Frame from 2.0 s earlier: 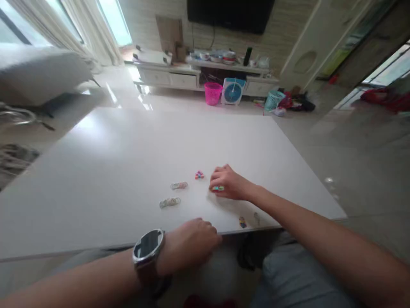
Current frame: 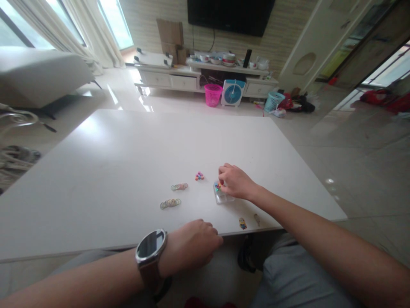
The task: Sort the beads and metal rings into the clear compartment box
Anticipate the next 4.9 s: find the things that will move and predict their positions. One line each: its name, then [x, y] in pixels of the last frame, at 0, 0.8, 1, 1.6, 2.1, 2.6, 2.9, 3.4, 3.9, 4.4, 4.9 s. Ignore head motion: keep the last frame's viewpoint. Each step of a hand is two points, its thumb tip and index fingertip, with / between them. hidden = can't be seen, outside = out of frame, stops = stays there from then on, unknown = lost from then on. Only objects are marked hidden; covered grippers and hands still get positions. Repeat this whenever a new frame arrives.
clear compartment box: [223, 194] [223, 194] [223, 194] [221, 192] [220, 195] [218, 190] [212, 188] [206, 192] stops
right hand: [221, 184]/[224, 188] [221, 185]/[222, 188] [221, 184]/[222, 186] [223, 204]/[210, 181] [226, 203]/[212, 190] [224, 198]/[212, 185] [218, 196]/[205, 182] [206, 193]/[204, 181] [205, 190]/[201, 182] [204, 193]/[201, 185] [212, 178]/[211, 176]

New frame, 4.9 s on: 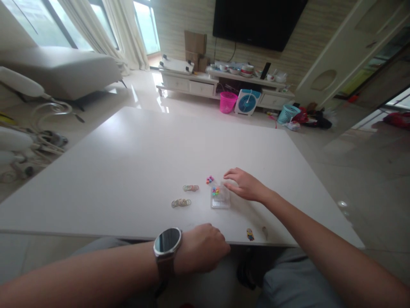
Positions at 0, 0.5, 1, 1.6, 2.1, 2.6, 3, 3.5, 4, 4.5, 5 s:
pink bead: [225, 177] [224, 201] [222, 202] [223, 203] [224, 203] hidden hidden hidden hidden hidden hidden
pink bead: hidden hidden hidden hidden [211, 183] [226, 189] [222, 203] stops
right hand: [225, 185]/[222, 183] [229, 216]/[223, 209] [228, 216]/[223, 209] [225, 207]/[223, 202] [211, 187]/[210, 184] [226, 190]/[226, 195] [228, 211]/[223, 212] unknown

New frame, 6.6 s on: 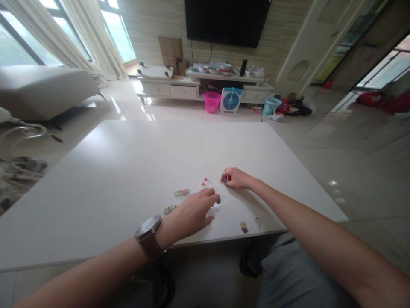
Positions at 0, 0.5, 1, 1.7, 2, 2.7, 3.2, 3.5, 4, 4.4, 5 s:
bunch of purple and blue beads: [224, 181] [226, 182] [225, 183] [218, 197] [218, 197] [218, 198] [215, 199] stops
left hand: [211, 217]/[218, 208] [209, 208]/[212, 193] stops
right hand: [227, 183]/[221, 184] [229, 186]/[225, 185] [228, 185]/[224, 187] [222, 197]/[219, 199] [220, 200]/[220, 203] [223, 200]/[220, 201] [218, 200]/[218, 202] [218, 199]/[221, 201] [221, 201]/[221, 204] [221, 201]/[220, 204] [217, 200]/[221, 202]

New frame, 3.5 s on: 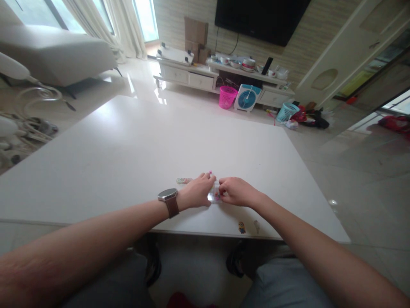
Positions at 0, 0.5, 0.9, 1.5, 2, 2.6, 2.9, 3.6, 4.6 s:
right hand: [220, 195]/[223, 198] [223, 198]/[222, 201] [222, 197]/[221, 200] [219, 196]/[223, 198] [220, 196]/[221, 198] [230, 182]/[228, 181] [231, 184]/[228, 186] [222, 195]/[221, 198] [226, 182]/[208, 174]

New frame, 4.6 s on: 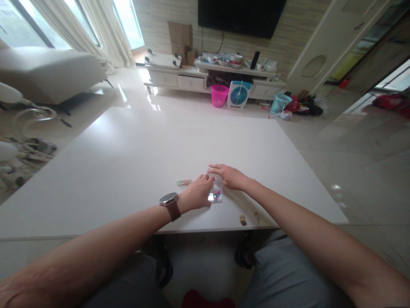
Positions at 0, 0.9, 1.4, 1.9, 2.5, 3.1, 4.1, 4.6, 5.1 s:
magenta bead: [209, 171] [223, 187] [216, 195] hidden hidden hidden hidden hidden hidden
coral red bead: hidden [206, 176] [206, 176] [206, 178] [215, 179] [216, 188] [218, 192] [218, 192] hidden
left hand: [209, 201]/[214, 187] [198, 199]/[207, 178] [196, 179]/[203, 176] [205, 179]/[208, 182] [216, 184]/[216, 180] [217, 191]/[219, 178] [211, 204]/[215, 188] stops
right hand: [225, 179]/[207, 173] [226, 188]/[224, 189] [220, 199]/[221, 200] [222, 193]/[223, 195] [217, 184]/[215, 183] [217, 192]/[215, 194] [220, 198]/[219, 199] stops

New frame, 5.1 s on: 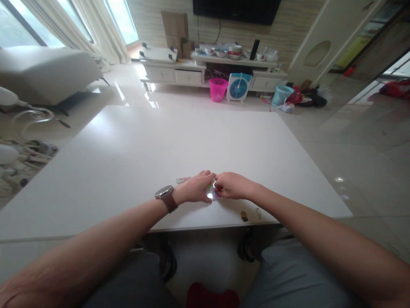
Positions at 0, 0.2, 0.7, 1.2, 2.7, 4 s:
clear compartment box: [213, 191] [214, 190] [214, 190] [215, 189] [205, 198] [203, 197]
left hand: [211, 200]/[214, 186] [210, 200]/[214, 187] [211, 200]/[213, 187] [209, 202]/[216, 183] [177, 181]/[184, 175] [186, 180]/[186, 180]
right hand: [219, 193]/[221, 194] [219, 192]/[220, 193] [220, 191]/[218, 191] [223, 186]/[219, 182] [213, 206]/[197, 188] [212, 185]/[205, 181]

